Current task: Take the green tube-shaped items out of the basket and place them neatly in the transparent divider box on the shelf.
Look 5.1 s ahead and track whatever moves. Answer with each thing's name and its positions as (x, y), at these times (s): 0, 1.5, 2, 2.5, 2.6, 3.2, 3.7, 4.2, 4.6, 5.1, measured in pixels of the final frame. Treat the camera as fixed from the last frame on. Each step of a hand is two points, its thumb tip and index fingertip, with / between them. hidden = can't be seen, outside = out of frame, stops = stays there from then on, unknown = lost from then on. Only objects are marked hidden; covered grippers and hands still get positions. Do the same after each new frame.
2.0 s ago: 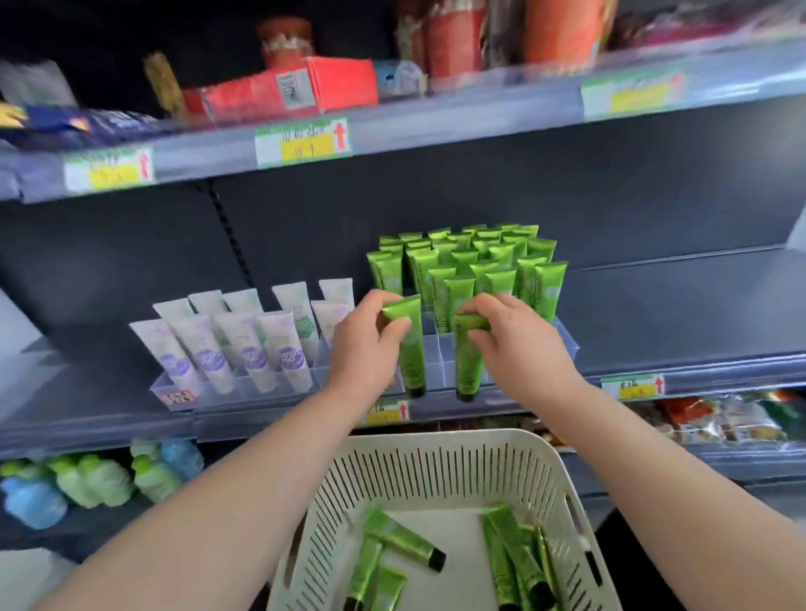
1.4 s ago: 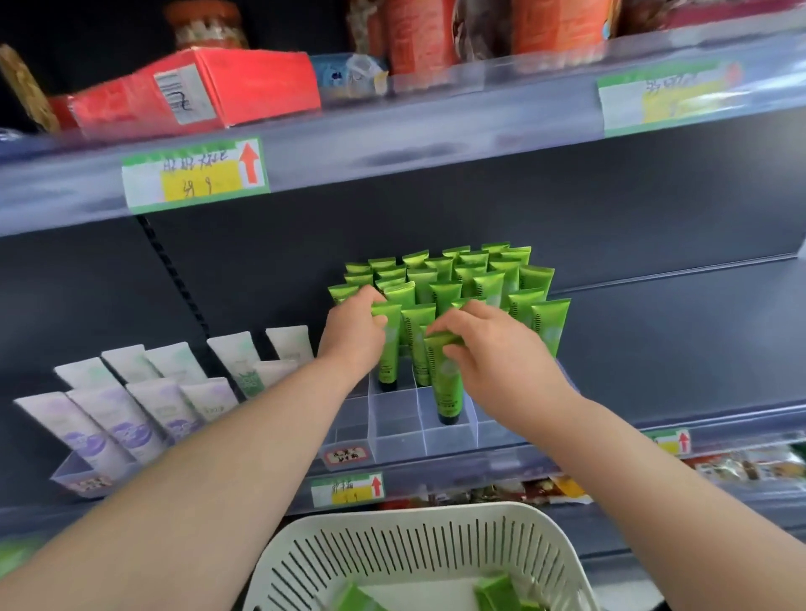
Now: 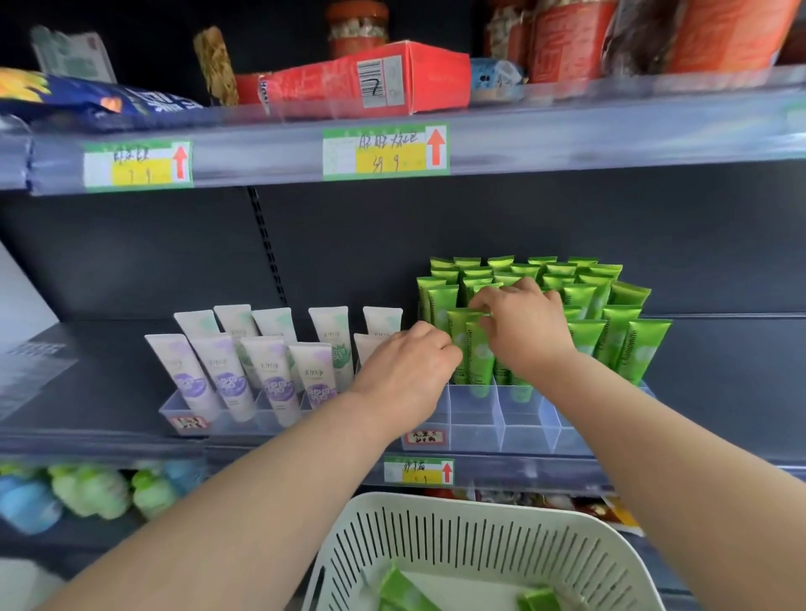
green hand cream tube: (408, 592) outside outside outside outside outside (508, 598) (510, 392) (498, 377) (495, 369)
green hand cream tube: hidden hidden (391, 610) (392, 608) (391, 610) (395, 604) (437, 601) (435, 371) (431, 335) (426, 344)
left hand: (430, 366)/(458, 355) outside outside outside outside outside (447, 555)/(457, 546) (411, 324)/(430, 307) (421, 296)/(440, 285) (412, 306)/(433, 296)
right hand: (487, 313)/(473, 296) outside outside outside outside outside (511, 572)/(494, 557) (530, 353)/(515, 332) (511, 337)/(498, 321) (506, 327)/(494, 313)

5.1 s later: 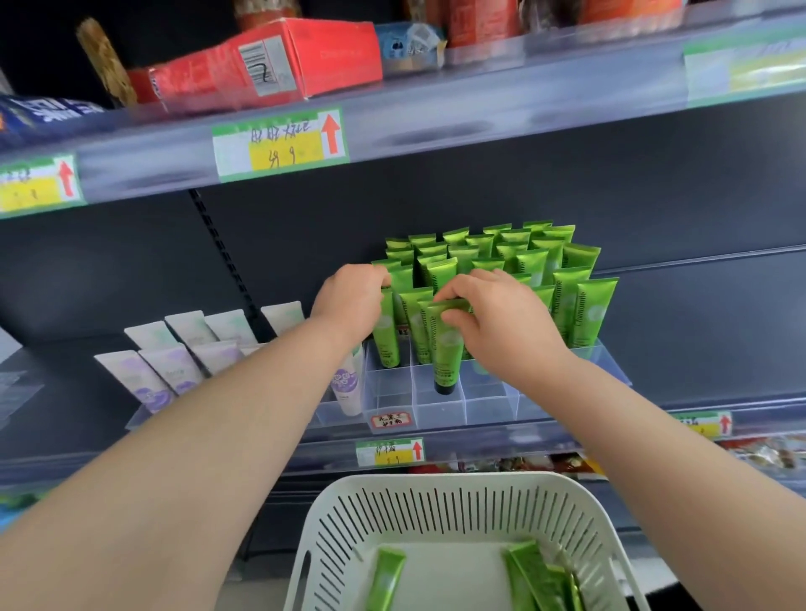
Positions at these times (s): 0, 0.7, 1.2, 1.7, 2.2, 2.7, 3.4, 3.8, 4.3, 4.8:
green hand cream tube: (447, 346) (394, 334) (392, 341) stops
green hand cream tube: (385, 582) (385, 582) (385, 582) (385, 582) (390, 559) (388, 569) outside (429, 602) (448, 528) (512, 367)
green hand cream tube: (538, 577) (538, 577) (538, 577) (538, 577) (540, 592) (526, 587) outside outside (500, 539) (584, 342)
left hand: (363, 293)/(385, 279) (325, 389)/(355, 371) (330, 407)/(359, 389) (381, 531)/(406, 516) (376, 605)/(407, 583) outside/(388, 592) outside/(384, 586) outside/(410, 606) (451, 516)/(446, 499) (517, 332)/(517, 318)
right hand: (448, 306)/(436, 292) (387, 306)/(380, 299) (398, 316)/(382, 300) (470, 465)/(452, 455) (525, 578)/(514, 550) outside/(517, 556) (465, 588)/(459, 573) (471, 589)/(462, 575) (501, 513)/(487, 495) (624, 307)/(606, 288)

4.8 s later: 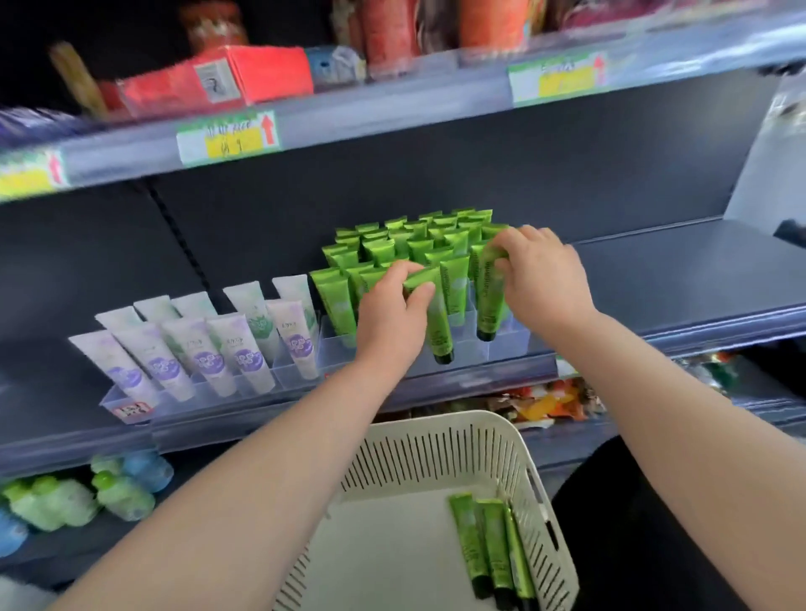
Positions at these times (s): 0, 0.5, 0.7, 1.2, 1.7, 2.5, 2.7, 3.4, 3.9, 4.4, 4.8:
green hand cream tube: (435, 315) (461, 291) (467, 291) (468, 313) stops
green hand cream tube: (490, 292) (503, 302) (504, 302) (502, 301) (513, 296) stops
green hand cream tube: (470, 543) (470, 543) (470, 543) (470, 543) (470, 543) (470, 543) (462, 535) (416, 562) (416, 562) (420, 564) (426, 572)
green hand cream tube: (496, 551) (496, 551) (496, 551) (496, 551) (496, 551) (496, 551) (488, 541) (448, 562) stops
green hand cream tube: (519, 556) (519, 556) (519, 556) (519, 556) (519, 556) (519, 556) (519, 556) (502, 579) (500, 603) (463, 528) (462, 532)
left hand: (428, 279)/(428, 269) (455, 252)/(456, 241) (463, 252)/(465, 242) (459, 279)/(467, 261) (430, 316)/(432, 300) (383, 524)/(403, 501) (389, 537)/(403, 518) (380, 541)/(391, 524) (386, 549)/(393, 534) (402, 526)/(402, 501) (404, 535)/(401, 515)
right hand: (506, 256)/(495, 245) (520, 282)/(500, 265) (519, 279)/(496, 260) (522, 293)/(499, 267) (497, 338)/(471, 314) (487, 525)/(471, 502) (477, 555)/(464, 515) (490, 520)/(469, 492) (478, 553)/(467, 530) (452, 507)/(436, 497) (463, 506)/(436, 499)

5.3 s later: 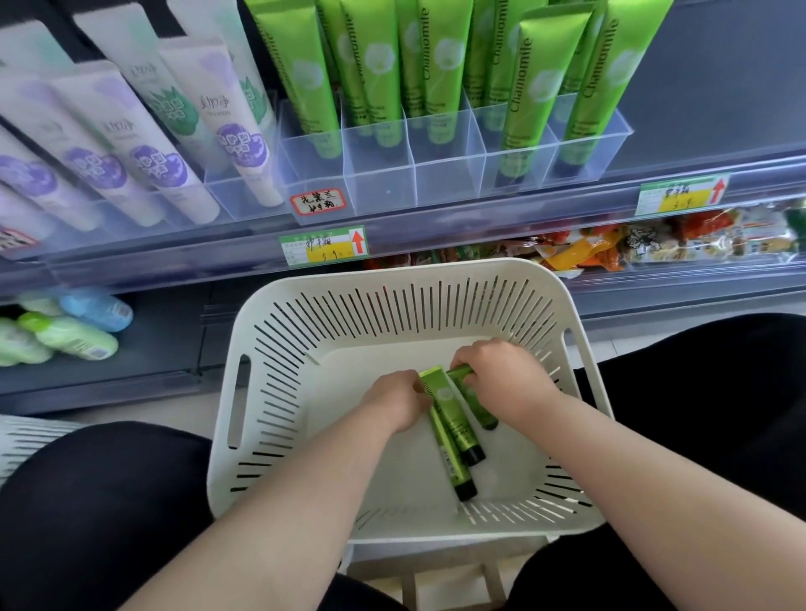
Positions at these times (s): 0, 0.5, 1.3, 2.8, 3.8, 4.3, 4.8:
green hand cream tube: (450, 454) (439, 444) (383, 213) (384, 108) stops
green hand cream tube: (451, 413) (451, 413) (451, 413) (451, 413) (453, 414) (442, 416) (380, 368)
green hand cream tube: (474, 397) (471, 390) (481, 123) (450, 106) (448, 100) stops
left hand: (428, 394)/(420, 390) (412, 390)/(419, 388) (335, 123)/(368, 112) (352, 19)/outside (354, 387)/(360, 374) (364, 393)/(369, 378) (365, 336)/(371, 340)
right hand: (478, 372)/(451, 360) (474, 363)/(448, 354) (520, 36)/outside (510, 130)/(457, 83) (463, 395)/(452, 378) (448, 423)/(451, 410) (408, 363)/(397, 340)

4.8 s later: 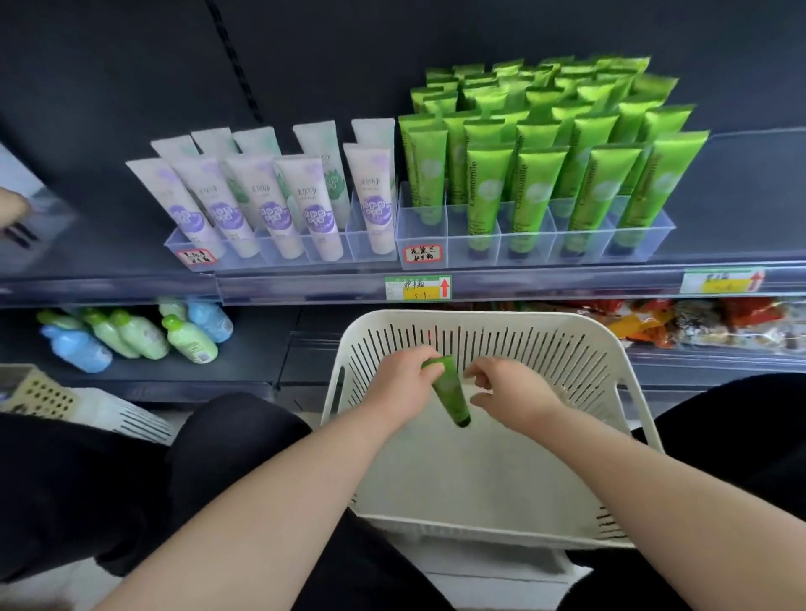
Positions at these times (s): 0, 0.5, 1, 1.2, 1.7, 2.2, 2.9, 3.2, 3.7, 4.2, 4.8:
green hand cream tube: (450, 391) (425, 185) (434, 197) (436, 196) (433, 218) stops
left hand: (441, 362)/(444, 366) (398, 127)/(409, 121) (417, 147)/(430, 146) (427, 139)/(442, 136) (544, 93)/(547, 85) (659, 89)/(658, 78) (666, 98)/(669, 106) (668, 67)/(664, 79) (640, 91)/(649, 93) (626, 75)/(626, 73) (596, 124)/(582, 129)
right hand: (472, 392)/(464, 372) (537, 239)/(516, 211) (558, 256)/(539, 240) (559, 251)/(535, 234) (665, 214)/(635, 190) (690, 138)/(704, 93) (726, 100)/(703, 121) (744, 107)/(706, 98) (737, 100)/(703, 90) (673, 77)/(660, 73) (612, 146)/(605, 160)

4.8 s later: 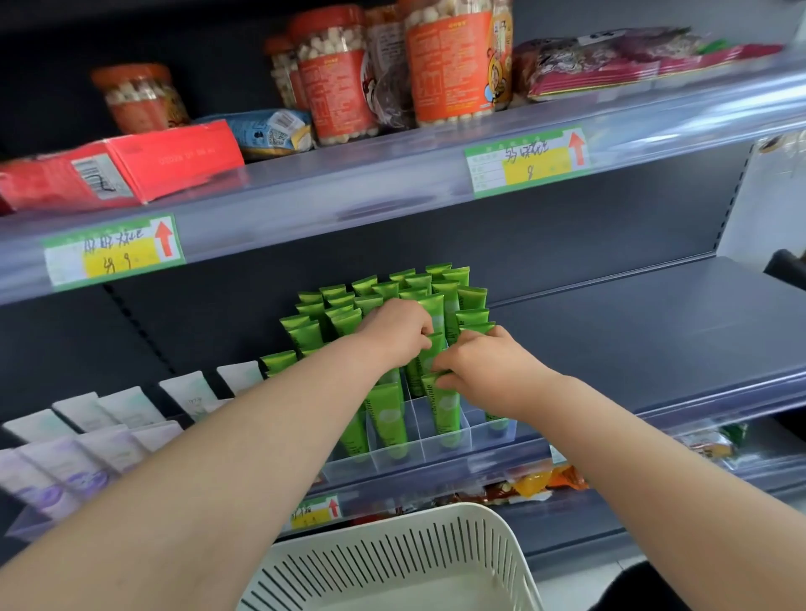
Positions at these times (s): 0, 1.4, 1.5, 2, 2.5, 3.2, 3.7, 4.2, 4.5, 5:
left hand: (429, 340)/(420, 343) (420, 317)/(427, 312) (413, 313)/(420, 306) (380, 332)/(380, 327) (380, 355)/(384, 344) (343, 332)/(356, 334) (370, 326)/(383, 321) (346, 322)/(352, 314) (332, 348)/(338, 343) (332, 350)/(338, 356)
right hand: (435, 372)/(439, 376) (471, 327)/(454, 324) (462, 324)/(447, 323) (376, 393)/(383, 386) (383, 378)/(392, 380) (416, 334)/(402, 337) (425, 337)/(413, 341) (380, 341)/(370, 343) (335, 381)/(337, 379) (323, 382)/(343, 389)

